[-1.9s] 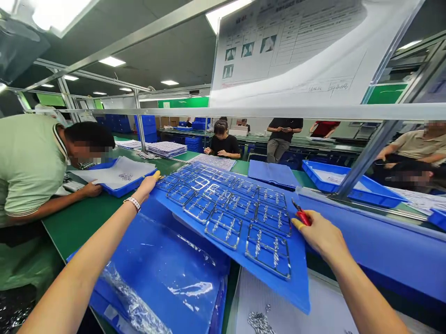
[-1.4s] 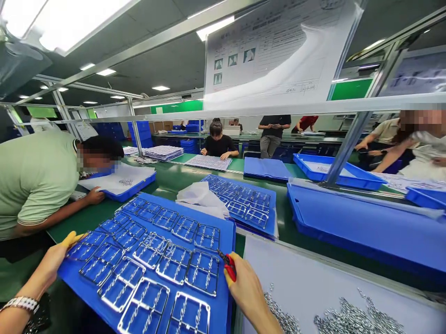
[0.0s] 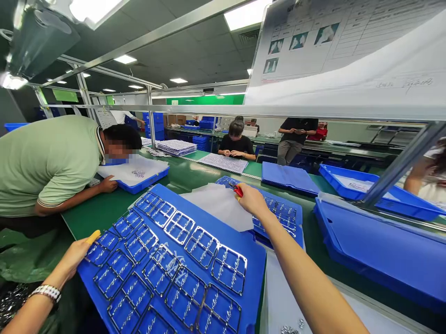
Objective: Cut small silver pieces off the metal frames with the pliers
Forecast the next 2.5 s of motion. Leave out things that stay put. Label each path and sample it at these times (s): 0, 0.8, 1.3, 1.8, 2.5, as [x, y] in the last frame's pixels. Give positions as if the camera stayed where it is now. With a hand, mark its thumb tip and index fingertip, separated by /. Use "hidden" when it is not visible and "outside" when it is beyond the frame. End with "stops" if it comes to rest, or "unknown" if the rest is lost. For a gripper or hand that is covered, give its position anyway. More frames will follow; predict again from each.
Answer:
red-handled pliers: [237, 190] [235, 190] [213, 190] [192, 189] [200, 220]
blue sheet of metal frames: [171, 264] [172, 265] [162, 252] [165, 263] [159, 267]
white foam sheet: [220, 204] [216, 206] [211, 204] [207, 201] [213, 201]
left hand: [100, 240]/[103, 239] [115, 233]/[114, 241] [109, 241]/[112, 249] [112, 243]/[111, 255] [112, 242]/[105, 254]

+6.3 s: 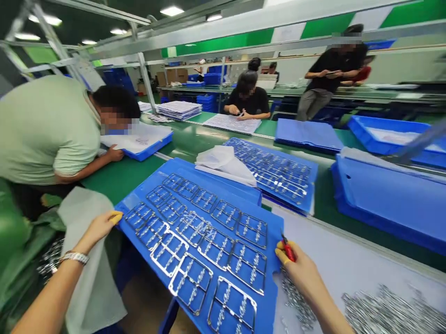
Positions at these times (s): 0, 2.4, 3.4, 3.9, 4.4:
red-handled pliers: [287, 249] [265, 198] [315, 195] [271, 191] [272, 198]
blue sheet of metal frames: [199, 239] [194, 213] stops
white foam sheet: [224, 164] [218, 168] hidden hidden [208, 156]
translucent white foam sheet: [91, 255] [144, 182] hidden hidden [190, 191]
silver metal frame: [232, 308] [226, 250] hidden hidden hidden
left hand: [120, 217]/[122, 216] [217, 186]/[225, 167] unknown
right hand: [276, 247]/[276, 246] [264, 198]/[263, 191] [320, 202]/[320, 196] [270, 194]/[271, 190] [270, 202]/[271, 203]

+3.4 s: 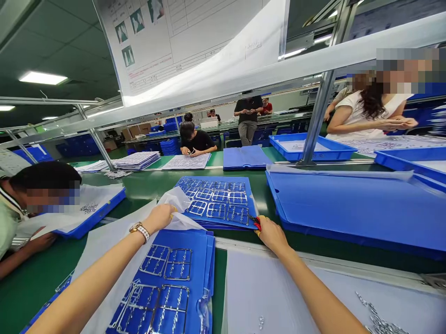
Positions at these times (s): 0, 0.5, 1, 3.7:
red-handled pliers: [256, 224] [216, 233] [217, 243] hidden
right hand: [261, 230]/[259, 223] [215, 239]/[216, 233] [215, 249]/[217, 250] unknown

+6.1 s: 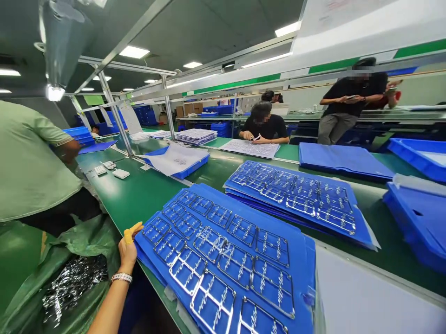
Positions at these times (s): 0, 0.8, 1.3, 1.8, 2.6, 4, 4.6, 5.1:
blue sheet of metal frames: [223, 260] [219, 247] stops
white liner with silver pieces: [376, 302] [376, 302] [376, 302] outside hidden hidden hidden hidden
silver metal frame: [261, 320] [284, 324] stops
left hand: [126, 230]/[140, 224] [243, 311]/[255, 279] outside/[319, 326] [362, 294]/[354, 278] outside [365, 311]/[355, 275] outside/[305, 317] [268, 333]/outside

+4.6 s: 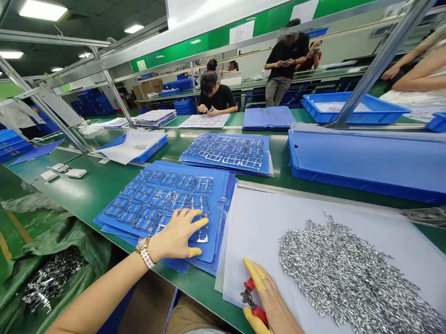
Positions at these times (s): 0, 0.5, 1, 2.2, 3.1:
red-handled pliers: [252, 299] [259, 295] [285, 278] [261, 244] [262, 245]
silver metal frame: [199, 232] [205, 230] [208, 218] [250, 232] [251, 232]
left hand: [195, 250]/[208, 220] [191, 237]/[218, 228] [206, 222]/[220, 195] [241, 210]/[259, 212] [243, 212]/[259, 212]
right hand: [250, 302]/[249, 265] [254, 298]/[255, 265] [275, 280]/[276, 253] [263, 244]/[264, 232] [266, 247]/[265, 239]

